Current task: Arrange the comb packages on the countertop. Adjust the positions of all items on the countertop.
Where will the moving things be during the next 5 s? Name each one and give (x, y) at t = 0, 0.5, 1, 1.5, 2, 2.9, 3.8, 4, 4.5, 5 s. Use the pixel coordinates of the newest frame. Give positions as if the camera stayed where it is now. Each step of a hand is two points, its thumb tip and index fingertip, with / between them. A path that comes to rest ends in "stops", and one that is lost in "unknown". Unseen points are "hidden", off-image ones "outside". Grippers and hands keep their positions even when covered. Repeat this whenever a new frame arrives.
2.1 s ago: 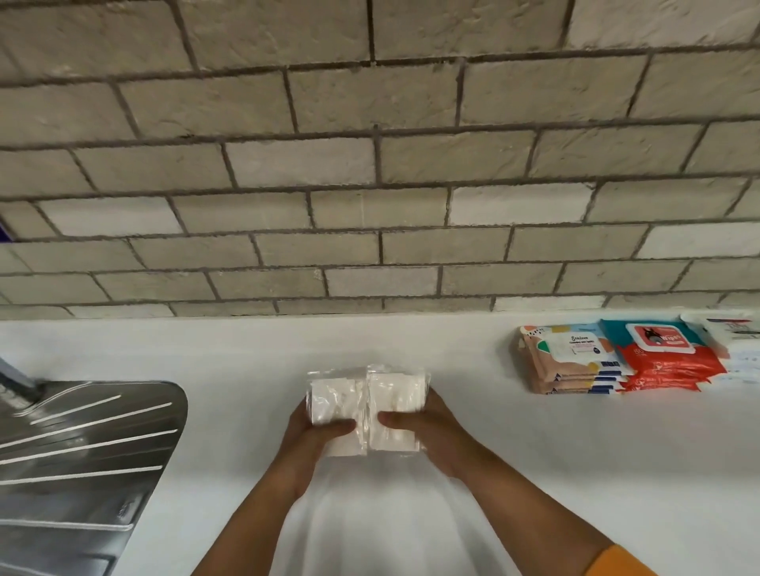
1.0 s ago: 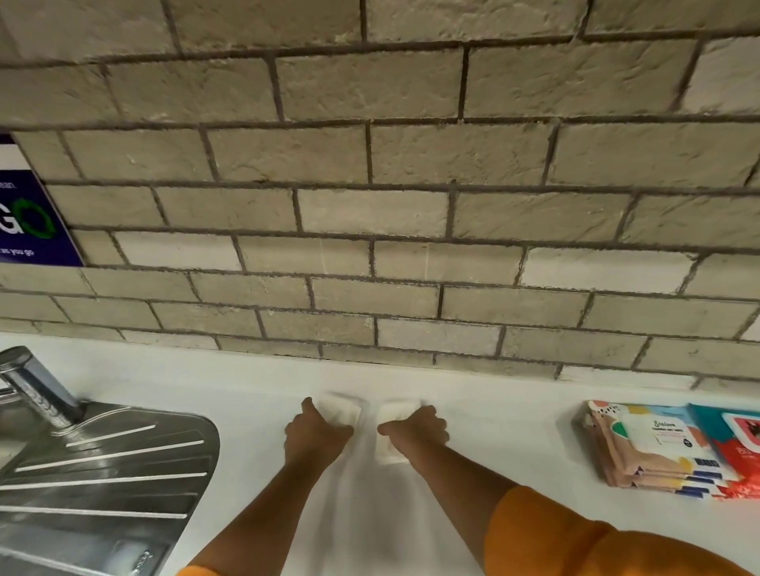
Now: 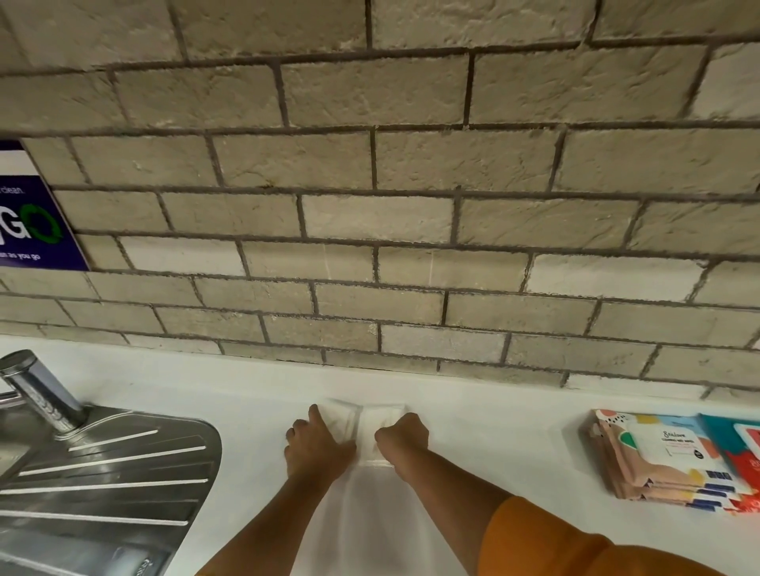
stack of pastel multicolored wipe packs: (669, 455) (669, 455) (669, 455) (669, 455) (666, 452) (537, 437) (489, 432) (476, 430) stops
left hand: (353, 441)/(315, 415) (354, 430)/(310, 409) (425, 488)/(408, 462) (629, 527)/(630, 547) (660, 475)/(642, 476) (511, 450)/(515, 452) (459, 436)/(462, 437) (449, 435)/(452, 435) (449, 442)/(416, 436) (585, 499)/(583, 479)
right hand: (384, 441)/(391, 433) (393, 439)/(406, 426) (491, 506)/(495, 482) (717, 520)/(702, 532) (703, 483)/(712, 505) (562, 463)/(559, 476) (530, 418)/(512, 448) (518, 417)/(502, 446) (530, 440)/(526, 463) (716, 493)/(717, 495)

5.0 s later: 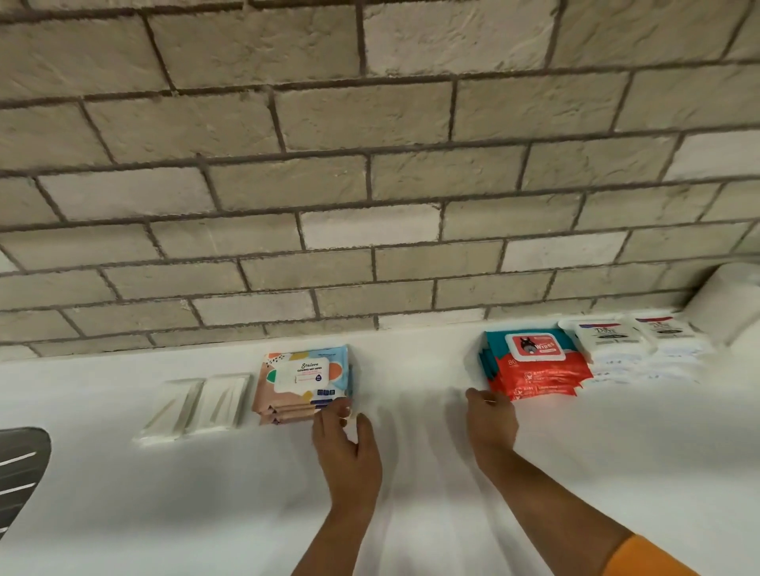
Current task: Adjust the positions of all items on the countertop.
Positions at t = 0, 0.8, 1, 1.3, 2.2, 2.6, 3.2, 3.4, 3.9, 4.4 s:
stack of red and teal wipe packs: (536, 360) (530, 360) (497, 361) (450, 365) (425, 367) stops
left hand: (365, 418)/(359, 402) (487, 395)/(467, 378) (480, 376)/(464, 368) (430, 371)/(428, 367) (394, 374)/(397, 372) (394, 371)/(394, 374) (419, 402)/(418, 410) (436, 416)/(439, 423) (470, 463)/(475, 464) (590, 437)/(579, 445)
right hand: (478, 390)/(484, 392) (545, 363)/(554, 377) (510, 365)/(518, 379) (464, 368)/(476, 378) (443, 365)/(452, 377) (442, 371)/(450, 383) (468, 394)/(474, 407) (494, 417)/(496, 424) (568, 455)/(563, 459) (698, 412)/(680, 439)

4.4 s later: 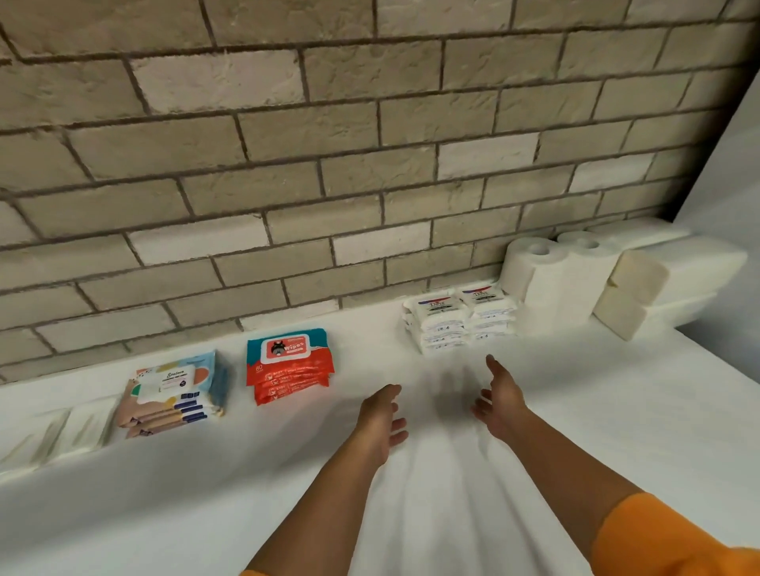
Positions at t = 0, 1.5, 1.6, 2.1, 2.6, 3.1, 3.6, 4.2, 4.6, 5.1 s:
stack of white Dove wipe packs: (437, 321) (409, 325) (402, 326) (377, 330) stops
stack of white Dove wipe packs: (487, 310) (453, 314) (445, 315) (423, 320) stops
left hand: (402, 388)/(403, 397) (416, 314)/(411, 322) (406, 315)/(401, 324) (384, 322)/(380, 329) (384, 322)/(381, 332) (407, 358)/(404, 364) (457, 384)/(455, 384) (549, 349)/(519, 335) (564, 321)/(503, 304) (580, 300)/(514, 279)
right hand: (485, 355)/(483, 379) (453, 308)/(452, 317) (443, 310)/(442, 319) (421, 315)/(422, 327) (427, 310)/(423, 328) (438, 344)/(444, 353) (504, 376)/(512, 370) (578, 342)/(587, 327) (582, 314)/(597, 299) (565, 308)/(589, 295)

